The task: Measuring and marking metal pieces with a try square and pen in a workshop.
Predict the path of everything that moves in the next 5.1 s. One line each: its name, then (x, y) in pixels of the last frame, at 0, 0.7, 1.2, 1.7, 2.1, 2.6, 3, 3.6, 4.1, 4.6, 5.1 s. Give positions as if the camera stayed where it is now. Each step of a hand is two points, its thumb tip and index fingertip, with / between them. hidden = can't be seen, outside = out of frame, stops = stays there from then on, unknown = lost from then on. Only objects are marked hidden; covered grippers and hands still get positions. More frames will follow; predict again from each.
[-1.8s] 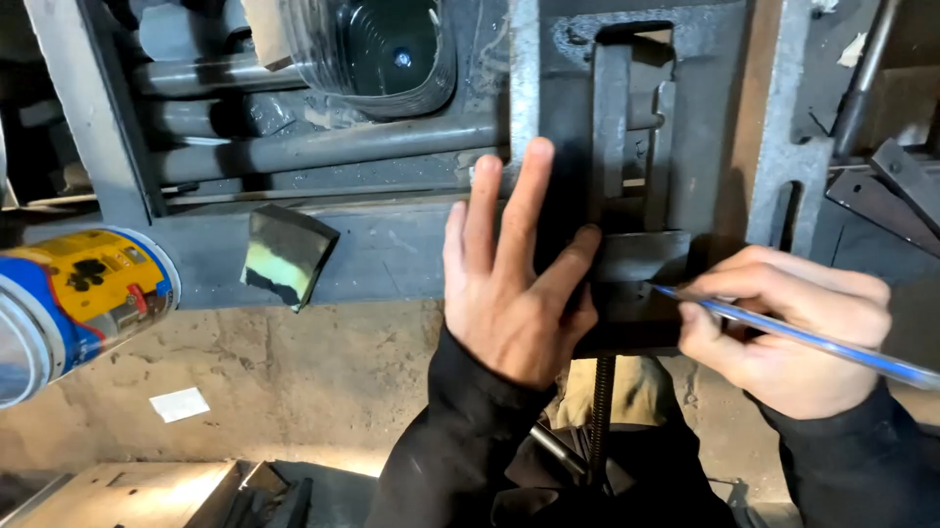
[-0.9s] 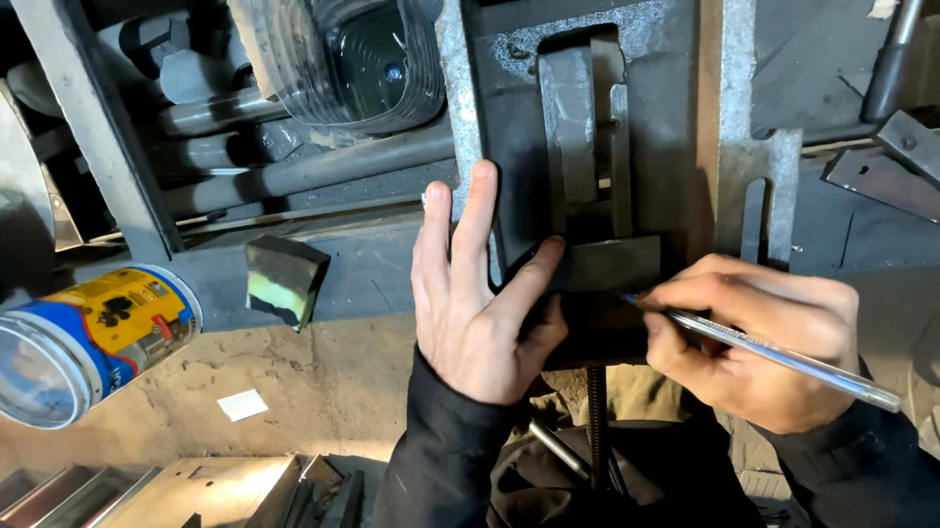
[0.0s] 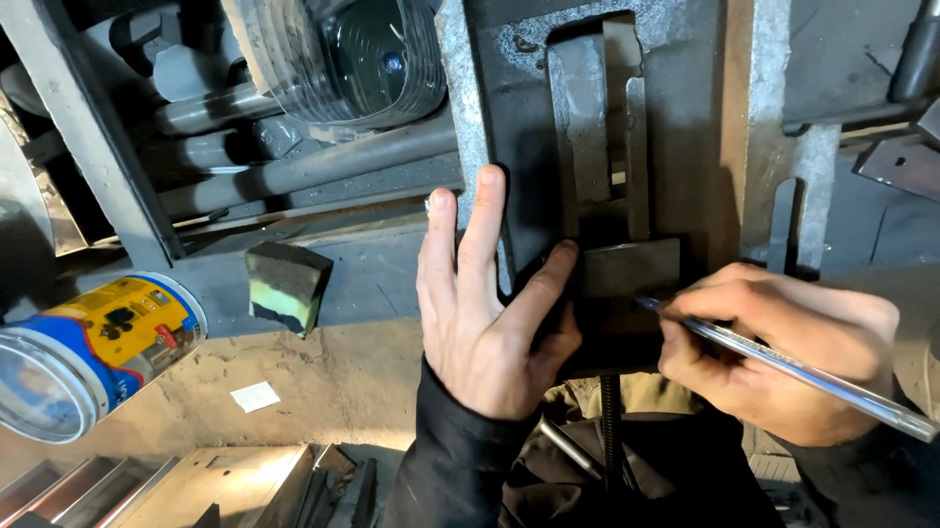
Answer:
blue ballpoint pen: (789, 367) (780, 361) (776, 359) (770, 358) (756, 352) (751, 348) (752, 347) (752, 346) (747, 344) (745, 356) (744, 355)
left hand: (564, 325)/(568, 247) (563, 319)/(572, 242) (565, 326)/(569, 247) (564, 316)/(564, 250) (561, 314)/(559, 256) (553, 306)/(556, 263) (556, 307)/(559, 263) (556, 304)/(560, 262) (559, 305)/(560, 261) (556, 308)/(556, 265) (552, 311)/(555, 267)
right hand: (662, 324)/(677, 311) (670, 325)/(681, 307) (667, 318)/(680, 307) (671, 324)/(683, 319) (664, 335)/(681, 320) (673, 331)/(699, 311) (668, 329)/(694, 314) (667, 326)/(693, 310) (677, 331)/(680, 310) (657, 334)/(665, 310) (652, 331)/(658, 310)

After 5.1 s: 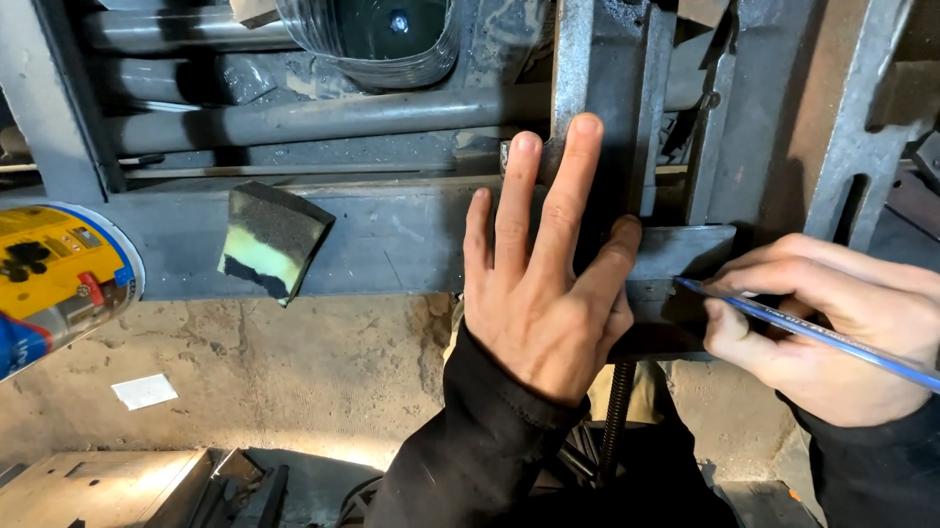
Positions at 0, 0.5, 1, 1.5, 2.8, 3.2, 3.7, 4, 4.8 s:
blue ballpoint pen: (814, 331) (813, 329) (813, 328) (811, 325) (811, 326) (812, 324) (815, 323) (822, 315) (908, 479)
right hand: (707, 309)/(720, 286) (702, 308)/(718, 284) (704, 310)/(718, 285) (706, 308)/(720, 285) (705, 309)/(719, 287) (705, 306)/(718, 286) (706, 303)/(720, 282) (724, 306)/(749, 281) (834, 418)/(844, 421)

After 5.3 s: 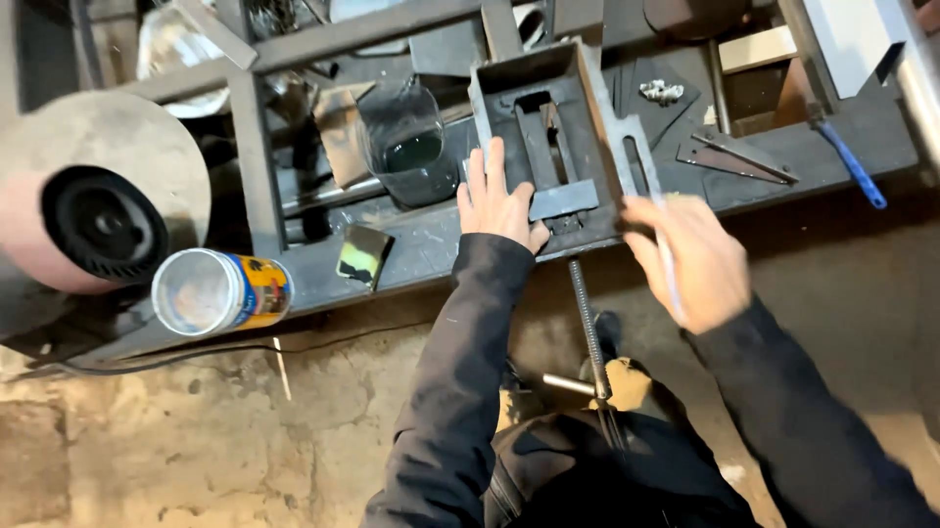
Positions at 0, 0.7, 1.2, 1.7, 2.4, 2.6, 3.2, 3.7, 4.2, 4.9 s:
blue ballpoint pen: (665, 255) (618, 199) (613, 191) (606, 194) (605, 193) (606, 193) (609, 190) (599, 178) stops
right hand: (632, 230)/(623, 209) (589, 193)/(583, 164) (587, 201)/(578, 194) (563, 199)/(573, 197) (562, 195)/(572, 196) (561, 196)/(572, 197) (567, 199)/(570, 194) (569, 195)/(565, 190) (559, 196)/(564, 197) (559, 199)/(563, 198)

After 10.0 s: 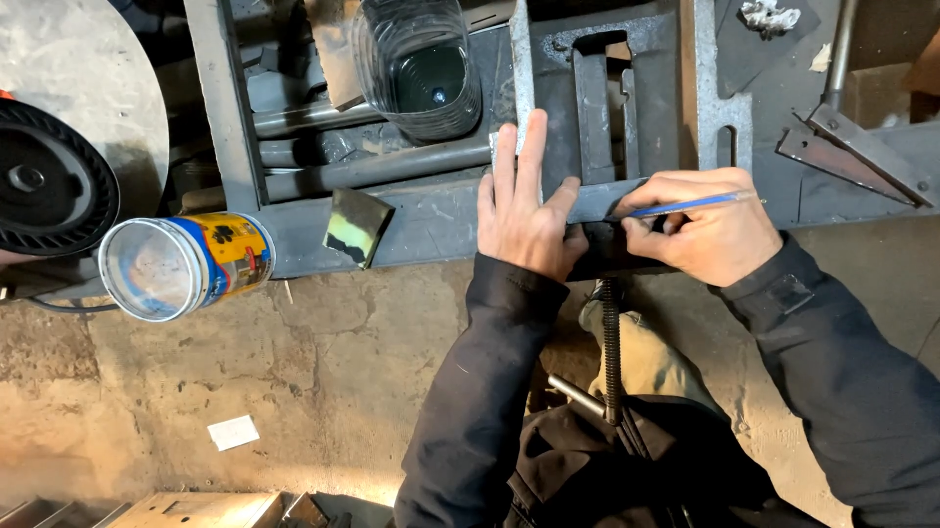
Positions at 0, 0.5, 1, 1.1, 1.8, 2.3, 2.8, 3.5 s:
blue ballpoint pen: (681, 205) (678, 206) (718, 198) (794, 176) (740, 171) (769, 169) hidden hidden
small rectangular metal plate: (604, 201) (604, 201) (604, 201) (604, 201) (604, 201) (604, 201) (611, 203) (723, 301)
left hand: (564, 236)/(570, 185) (565, 235)/(569, 186) (568, 238)/(569, 188) (566, 235)/(571, 188) (575, 234)/(576, 188) (574, 235)/(580, 191) (580, 230)/(582, 190) (708, 426)/(761, 398)
right hand: (632, 227)/(628, 218) (630, 230)/(626, 222) (648, 206)/(640, 194) (708, 182)/(712, 155) (750, 211)/(775, 232) (776, 211)/(800, 190) (647, 227)/(657, 186) (917, 382)/outside

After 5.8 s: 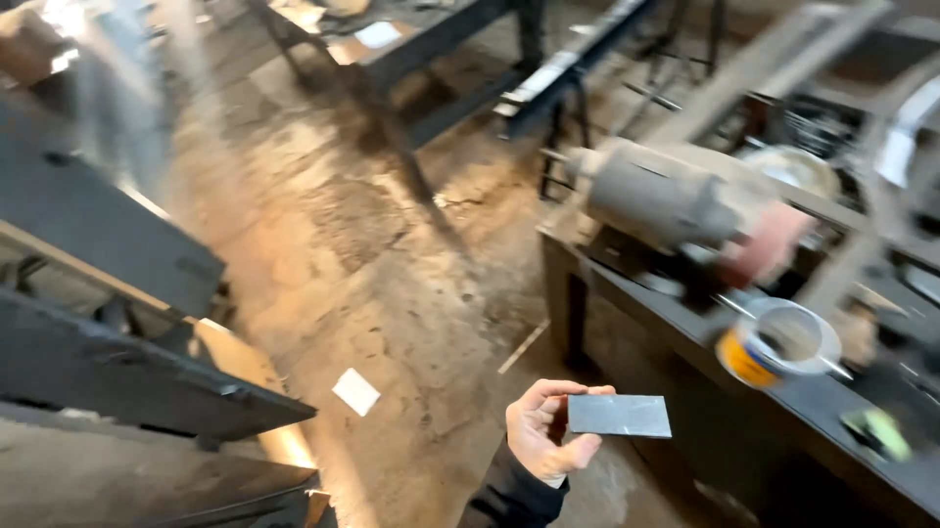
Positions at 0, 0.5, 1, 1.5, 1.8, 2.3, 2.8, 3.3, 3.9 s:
blue ballpoint pen: hidden (569, 299) (411, 144) (364, 65) (369, 20) (388, 24) (396, 19) (309, 3) (236, 6)
small rectangular metal plate: (618, 415) (375, 284) (300, 181) (269, 73) (273, 58) (292, 25) (292, 15) outside outside
left hand: (590, 443)/(581, 395) (361, 306)/(349, 281) (291, 193)/(281, 178) (258, 82)/(254, 70) (264, 67)/(261, 55) (281, 29)/(280, 22) (281, 19)/(282, 12) (240, 3)/outside outside

